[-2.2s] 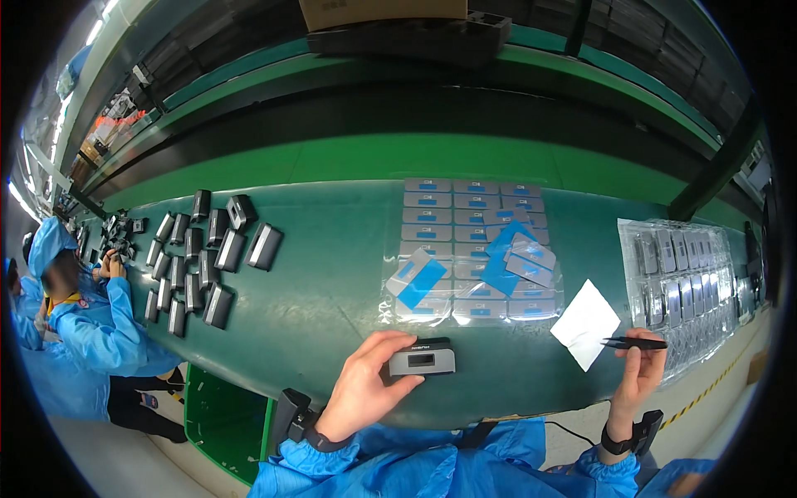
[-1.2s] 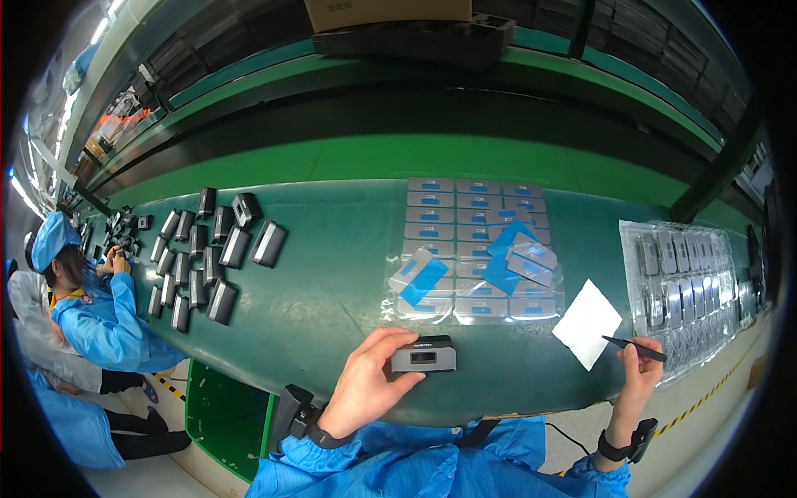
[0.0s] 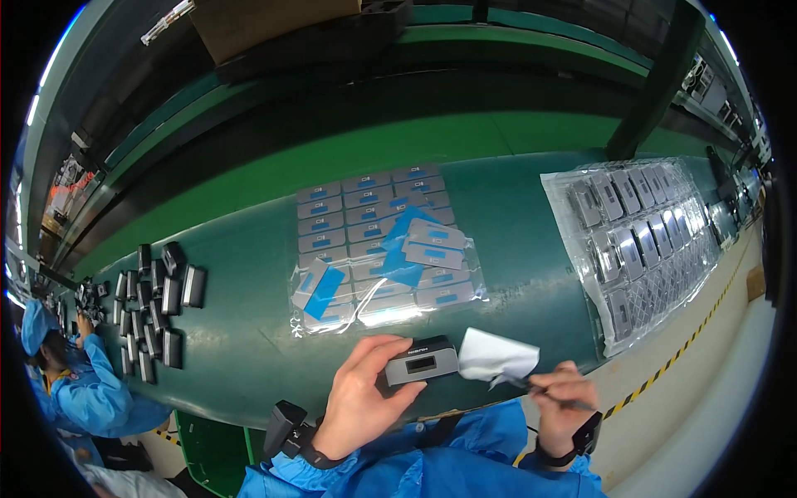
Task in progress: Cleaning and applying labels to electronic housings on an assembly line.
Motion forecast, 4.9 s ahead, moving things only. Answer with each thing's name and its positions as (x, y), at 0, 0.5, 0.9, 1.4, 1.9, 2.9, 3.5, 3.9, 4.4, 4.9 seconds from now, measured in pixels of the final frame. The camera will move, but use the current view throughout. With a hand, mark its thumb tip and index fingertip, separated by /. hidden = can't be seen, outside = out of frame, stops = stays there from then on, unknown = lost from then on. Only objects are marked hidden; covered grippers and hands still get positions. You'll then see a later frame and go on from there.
black and gray electronic housing: (421, 361) (417, 365) (420, 365) (417, 364) (419, 362) (388, 363) (311, 366) (300, 368) stops
black tweezers: (548, 392) (467, 399) (455, 404) (468, 397) (452, 405) (525, 309) stops
white cleaning cloth: (497, 357) (450, 373) (454, 373) (446, 374) (451, 373) (497, 306) (456, 320) stops
gray faceplate label: (309, 283) (309, 283) (309, 283) (309, 283) (309, 283) (309, 283) (309, 283) (324, 301) (356, 427) (357, 459)
left hand: (418, 386)/(409, 343) (416, 385)/(404, 348) (416, 387)/(409, 349) (414, 385)/(403, 348) (410, 385)/(405, 348) (391, 386)/(378, 344) (322, 386)/(302, 353) (319, 394)/(285, 352) (346, 435)/(348, 435) (343, 461)/(348, 462)
right hand: (528, 392)/(553, 390) (454, 400)/(467, 399) (439, 404)/(451, 402) (453, 397)/(459, 393) (436, 404)/(450, 405) (535, 317)/(528, 305) (336, 279)/(313, 265) (331, 294)/(322, 287) (386, 432)/(367, 406) (381, 462)/(359, 434)

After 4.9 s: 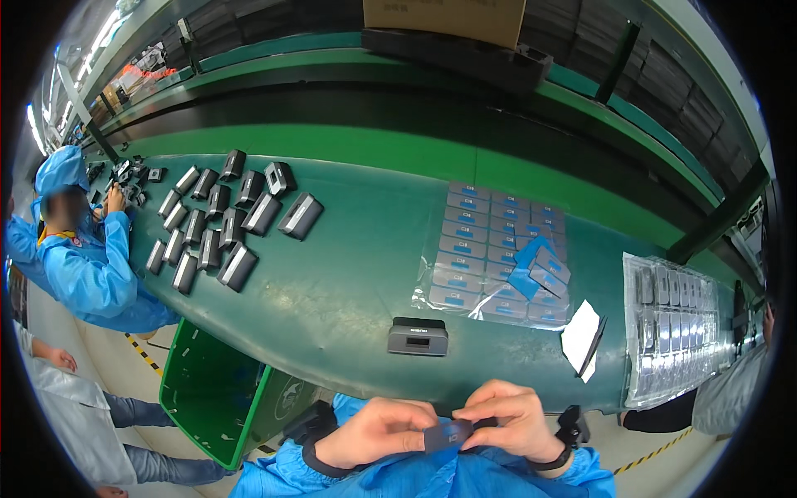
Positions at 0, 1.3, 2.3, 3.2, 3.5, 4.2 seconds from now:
black and gray electronic housing: (417, 336) (417, 336) (433, 356) (434, 357) (433, 358) (443, 362)
gray faceplate label: (447, 436) (479, 362) (435, 367) (436, 369) (432, 370) (436, 379)
left hand: (434, 436)/(435, 438) (387, 371)/(388, 320) (416, 387)/(418, 341) (413, 386)/(420, 347) (412, 376)/(418, 348) (409, 381)/(419, 353)
right hand: (461, 443)/(456, 412) (484, 385)/(500, 353) (457, 382)/(461, 358) (457, 387)/(457, 360) (454, 389)/(455, 360) (468, 375)/(458, 393)

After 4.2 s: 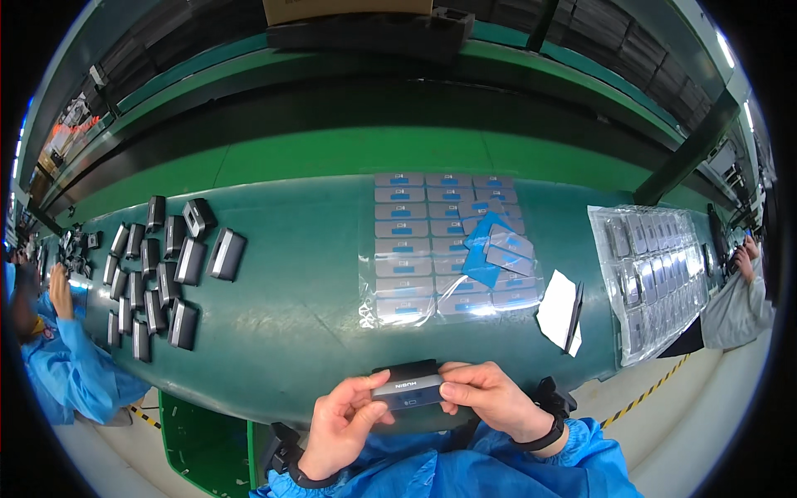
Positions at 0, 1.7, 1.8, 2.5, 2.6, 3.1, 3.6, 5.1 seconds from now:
black and gray electronic housing: (408, 383) (409, 387) (408, 387) (416, 408) (416, 407) (416, 408) (417, 389) (427, 411)
gray faceplate label: (408, 397) (417, 397) (417, 397) (420, 407) (420, 406) (427, 417) (426, 394) (432, 414)
left hand: (381, 404)/(384, 373) (407, 409)/(406, 364) (408, 409)/(408, 365) (395, 388)/(416, 385) (396, 386)/(417, 384) (408, 392)/(419, 382) (411, 395)/(410, 381) (428, 372)/(440, 385)
right hand: (441, 387)/(436, 405) (432, 411)/(422, 389) (432, 411)/(422, 390) (460, 344)/(445, 351) (452, 358)/(445, 362) (415, 402)/(419, 379) (445, 383)/(427, 369) (449, 388)/(443, 381)

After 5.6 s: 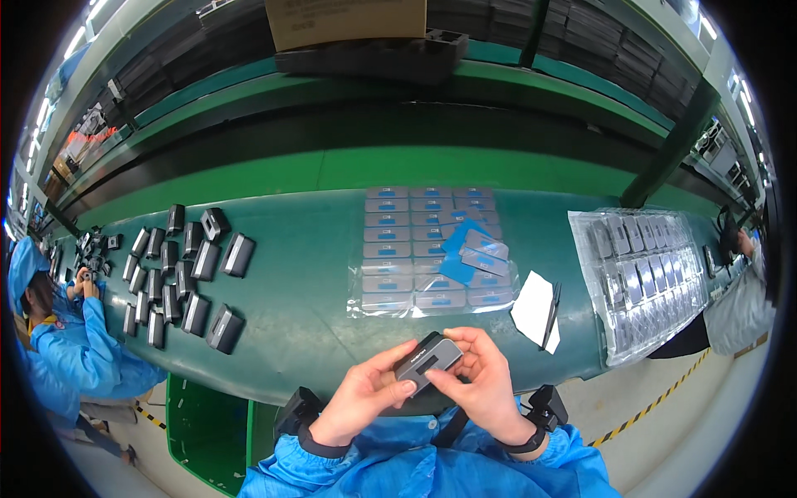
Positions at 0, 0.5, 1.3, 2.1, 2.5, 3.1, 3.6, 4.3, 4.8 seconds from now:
black and gray electronic housing: (427, 361) (430, 361) (419, 370) (433, 361) (423, 364) (421, 363) (478, 378) (672, 231) hidden
gray faceplate label: (431, 365) (433, 365) (421, 373) (433, 362) (424, 369) (421, 371) (476, 388) hidden hidden
left hand: (413, 387)/(413, 345) (429, 386)/(427, 340) (421, 386)/(422, 344) (415, 376)/(416, 342) (419, 391)/(410, 339) (417, 385)/(416, 337) (444, 391)/(466, 350) (387, 348)/(383, 314) (299, 357)/(285, 332)
right hand: (431, 372)/(444, 335) (445, 363)/(450, 337) (444, 374)/(449, 350) (449, 369)/(446, 339) (457, 378)/(449, 337) (438, 381)/(437, 345) (501, 396)/(501, 360) (673, 242)/(681, 234) unknown

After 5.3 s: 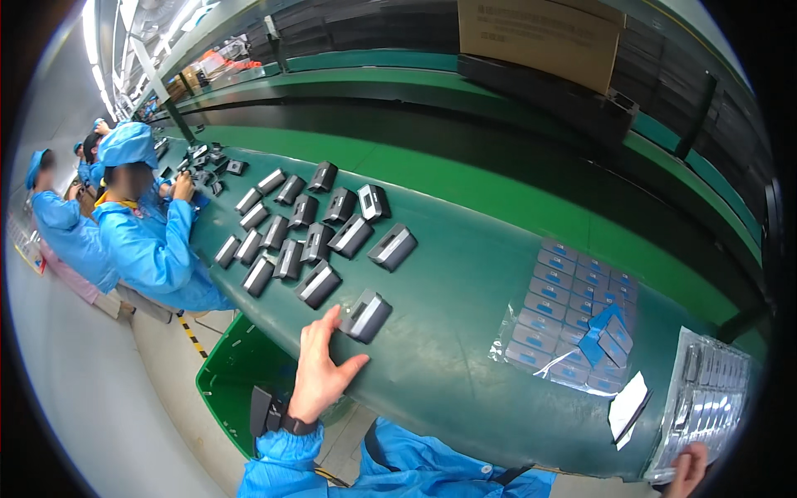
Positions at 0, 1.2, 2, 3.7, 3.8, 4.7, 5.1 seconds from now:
black tweezers: (631, 417) (633, 421) (667, 431) (627, 468) (627, 471) (557, 470) (546, 469)
white cleaning cloth: (628, 407) (628, 407) (628, 407) (628, 407) (628, 407) (582, 429) (575, 427)
black and gray electronic housing: (366, 316) (498, 386) (499, 393) (563, 427) (564, 427) (552, 424) (548, 422)
left hand: (344, 365)/(319, 314) (480, 411)/(487, 363) (484, 415)/(489, 370) (525, 446)/(546, 403) (529, 447)/(550, 404) (526, 445)/(540, 403) (525, 444)/(539, 401)
right hand: (659, 437)/(662, 425) (648, 429)/(648, 411) (652, 432)/(664, 423) (620, 464)/(629, 460) (619, 466)/(629, 462) (554, 457)/(567, 455) (541, 457)/(559, 455)

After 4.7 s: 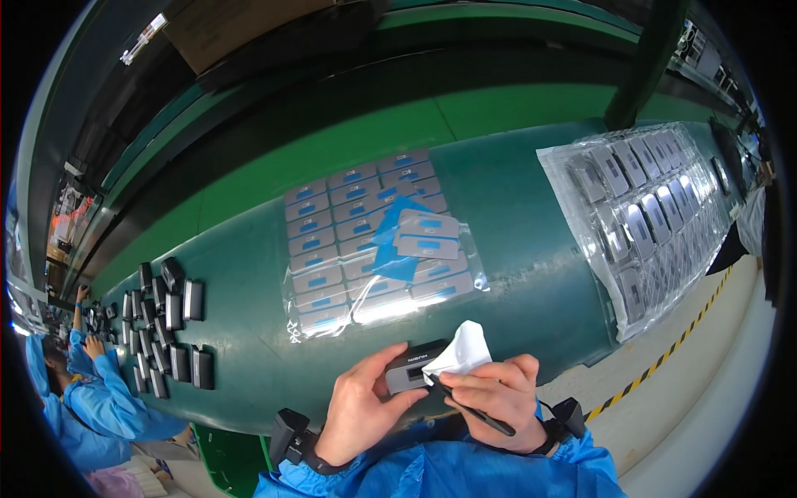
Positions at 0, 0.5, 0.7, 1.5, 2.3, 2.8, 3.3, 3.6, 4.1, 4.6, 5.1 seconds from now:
black tweezers: (472, 405) (457, 410) (475, 401) (464, 392) (483, 389) (467, 386) (539, 360) (551, 308) hidden hidden hidden
white cleaning cloth: (462, 352) (450, 355) (458, 355) (434, 364) (453, 367) (437, 369) (469, 353) (501, 288) (498, 287) (507, 314) (507, 314)
black and gray electronic housing: (416, 369) (409, 369) (413, 365) (408, 369) (415, 366) (412, 367) (418, 365) (416, 362) (375, 364) (362, 361) (347, 371)
gray faceplate label: (428, 224) (428, 224) (428, 224) (428, 224) (428, 224) (428, 224) (428, 224) (428, 224) (428, 224) (431, 237) (364, 328)
left hand: (419, 395)/(400, 347) (416, 395)/(399, 346) (416, 392)/(394, 344) (417, 394)/(402, 343) (417, 393)/(403, 342) (417, 393)/(402, 342) (415, 393)/(402, 343) (416, 392)/(400, 342) (376, 390)/(354, 346) (365, 385)/(333, 341) (340, 346)/(328, 315)
right hand: (451, 397)/(458, 393) (435, 404)/(445, 399) (450, 395)/(459, 391) (432, 392)/(443, 383) (455, 387)/(464, 379) (439, 389)/(443, 380) (505, 355)/(524, 354) (547, 308)/(551, 304) (506, 292)/(493, 271) (451, 259)/(448, 222) (397, 336)/(386, 302)

